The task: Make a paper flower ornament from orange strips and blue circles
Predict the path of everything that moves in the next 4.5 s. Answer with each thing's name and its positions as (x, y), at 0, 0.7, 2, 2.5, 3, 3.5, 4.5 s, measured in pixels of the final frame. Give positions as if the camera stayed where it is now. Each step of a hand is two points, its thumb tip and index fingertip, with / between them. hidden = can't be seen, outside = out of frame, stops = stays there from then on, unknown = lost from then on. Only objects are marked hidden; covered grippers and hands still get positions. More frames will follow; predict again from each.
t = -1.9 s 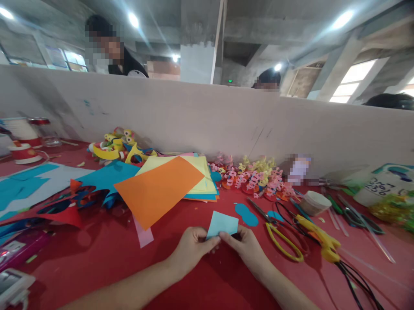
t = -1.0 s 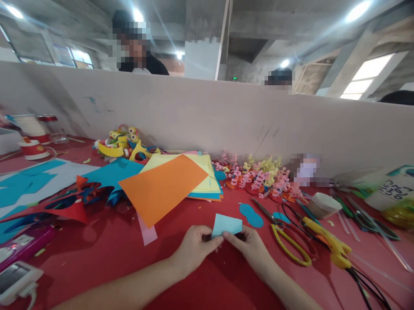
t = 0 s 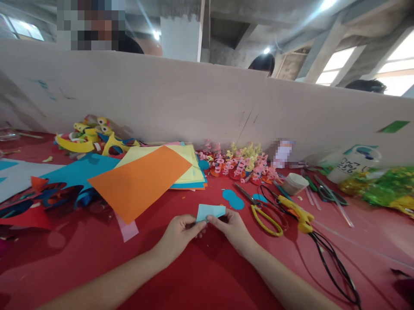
right hand: (209, 217)/(208, 221) (207, 218)/(208, 221) (209, 217)/(208, 219) (207, 217)/(211, 221) (208, 216)/(214, 222) stops

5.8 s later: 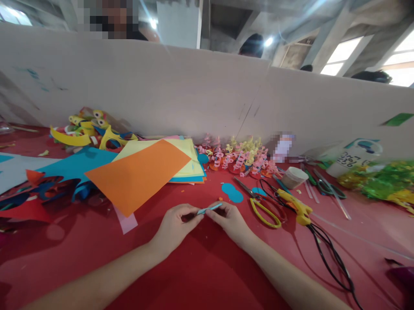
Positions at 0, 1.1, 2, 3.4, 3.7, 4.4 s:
light blue paper rolled into a stick: (209, 209) (211, 212) (200, 208) (198, 206) (193, 199) (190, 196)
yellow hot glue gun: (296, 206) (296, 206) (296, 206) (294, 199) (279, 176) (223, 195)
left hand: (202, 215)/(203, 217) (202, 214)/(206, 218) (203, 211)/(204, 214) (203, 204)/(200, 208) (196, 198)/(195, 202) (194, 195)/(192, 198)
right hand: (206, 211)/(207, 213) (205, 214)/(207, 213) (203, 215)/(207, 221) (293, 208)/(301, 217) (272, 193)/(271, 193) (223, 207)/(226, 209)

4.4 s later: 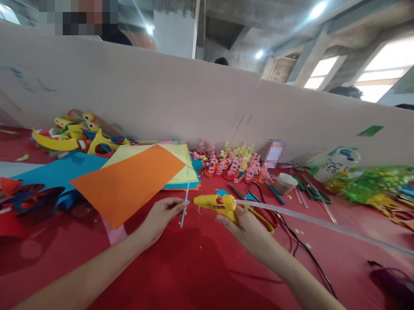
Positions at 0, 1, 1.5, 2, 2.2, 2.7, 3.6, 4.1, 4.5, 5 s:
light blue paper rolled into a stick: (185, 205) (186, 206) (186, 206) (187, 205) (187, 206) (189, 208) (190, 213) (189, 211) (188, 214) (187, 215)
yellow hot glue gun: (219, 204) (217, 208) (256, 188) (275, 200) (273, 199) (274, 204) stops
left hand: (189, 204)/(187, 207) (190, 206)/(189, 208) (189, 206)/(188, 207) (190, 205)/(188, 207) (190, 206)/(188, 207) (191, 209)/(190, 212) (192, 214)/(191, 215) (191, 212)/(189, 213) (192, 214)/(188, 220) (191, 213)/(187, 218)
right hand: (218, 216)/(222, 218) (216, 217)/(216, 217) (255, 195)/(248, 208) (277, 197)/(277, 208) (273, 194)/(278, 206) (187, 217)/(192, 211) (192, 218)/(190, 223) (189, 221)/(193, 224) (189, 223)/(186, 230) (187, 225)/(186, 231)

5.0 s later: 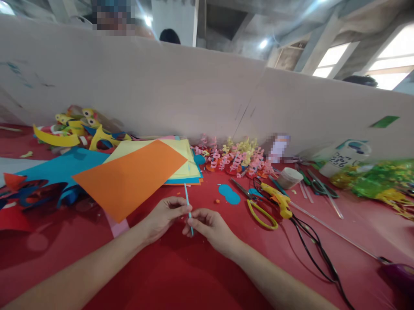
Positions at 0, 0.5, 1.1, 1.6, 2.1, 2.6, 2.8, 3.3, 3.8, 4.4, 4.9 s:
left hand: (193, 207)/(188, 213) (191, 210)/(188, 214) (183, 197)/(187, 194) (183, 195)/(184, 199) (188, 197)/(185, 205) (177, 189)/(175, 201) (153, 179)/(154, 187) (195, 205)/(196, 212) (190, 206)/(192, 209) (188, 200)/(191, 199) (191, 205)/(197, 207)
right hand: (189, 220)/(187, 225) (192, 220)/(185, 230) (194, 220)/(192, 230) (193, 219)/(190, 226) (192, 219)/(189, 228) (195, 215)/(191, 223) stops

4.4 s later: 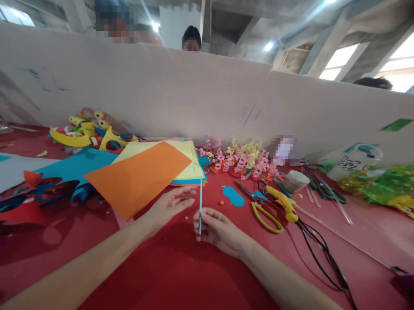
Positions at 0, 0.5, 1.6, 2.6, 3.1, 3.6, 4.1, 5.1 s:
light blue paper rolled into a stick: (201, 207) (198, 209) (196, 204) (188, 203) (202, 196) (183, 189) (175, 185) (173, 194)
yellow-handled scissors: (258, 209) (258, 209) (258, 209) (258, 209) (258, 209) (259, 208) (253, 213) (215, 234)
left hand: (193, 200)/(196, 199) (196, 205)/(201, 207) (194, 202)/(197, 205) (156, 169)/(161, 194) (195, 209)/(197, 209) (191, 200)/(190, 197) (186, 192)/(185, 189) (191, 195)/(189, 192)
right hand: (201, 214)/(196, 220) (201, 215)/(195, 223) (201, 215)/(196, 223) (201, 210)/(194, 220) (242, 194)/(239, 197) (263, 212)/(264, 210) (240, 204)/(230, 217) (200, 228)/(205, 236)

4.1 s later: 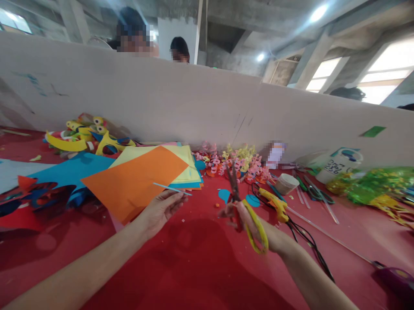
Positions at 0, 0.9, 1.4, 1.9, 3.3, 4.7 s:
light blue paper rolled into a stick: (173, 189) (171, 197) (173, 199) (187, 194) (242, 196) (239, 194)
yellow-handled scissors: (246, 213) (210, 234) (209, 235) hidden (256, 214) (256, 214)
blue paper circle: (224, 195) (224, 195) (224, 195) (224, 195) (226, 194) (210, 216)
left hand: (184, 195)/(183, 193) (188, 198)/(186, 195) (190, 200)/(189, 197) (197, 207)/(198, 207) (223, 206)/(227, 201) (210, 206)/(213, 207)
right hand: (234, 206)/(226, 219) (197, 230)/(201, 238) (197, 232)/(206, 245) unknown

